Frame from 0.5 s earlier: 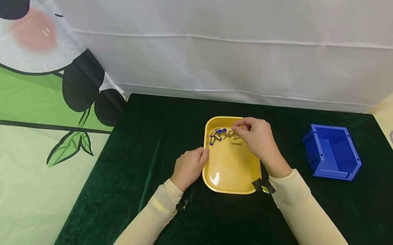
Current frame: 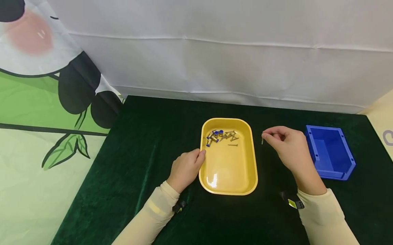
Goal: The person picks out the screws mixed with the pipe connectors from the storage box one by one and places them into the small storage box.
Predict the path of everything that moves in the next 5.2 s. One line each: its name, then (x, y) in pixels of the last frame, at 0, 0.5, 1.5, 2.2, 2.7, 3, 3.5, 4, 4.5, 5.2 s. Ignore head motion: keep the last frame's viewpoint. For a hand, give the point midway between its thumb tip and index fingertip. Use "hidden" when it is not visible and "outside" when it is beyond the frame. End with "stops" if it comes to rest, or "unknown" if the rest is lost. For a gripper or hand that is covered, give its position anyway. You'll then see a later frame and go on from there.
thin metal screw: (262, 140) (293, 148) (333, 157) hidden hidden hidden hidden hidden hidden hidden
right hand: (257, 134) (289, 142) (329, 149) (325, 152) (305, 146) (279, 141) (257, 139) (242, 137) (230, 132) (227, 128)

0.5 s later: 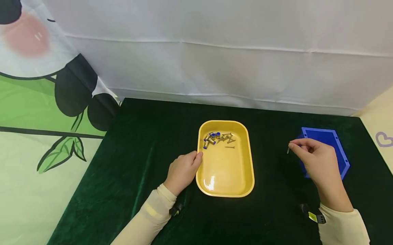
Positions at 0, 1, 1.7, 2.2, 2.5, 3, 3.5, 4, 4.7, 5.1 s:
thin metal screw: (288, 150) (326, 158) hidden hidden hidden hidden hidden hidden hidden hidden
right hand: (284, 143) (323, 150) (319, 153) (299, 148) (274, 143) (254, 141) (239, 139) (227, 134) (224, 130) (218, 128)

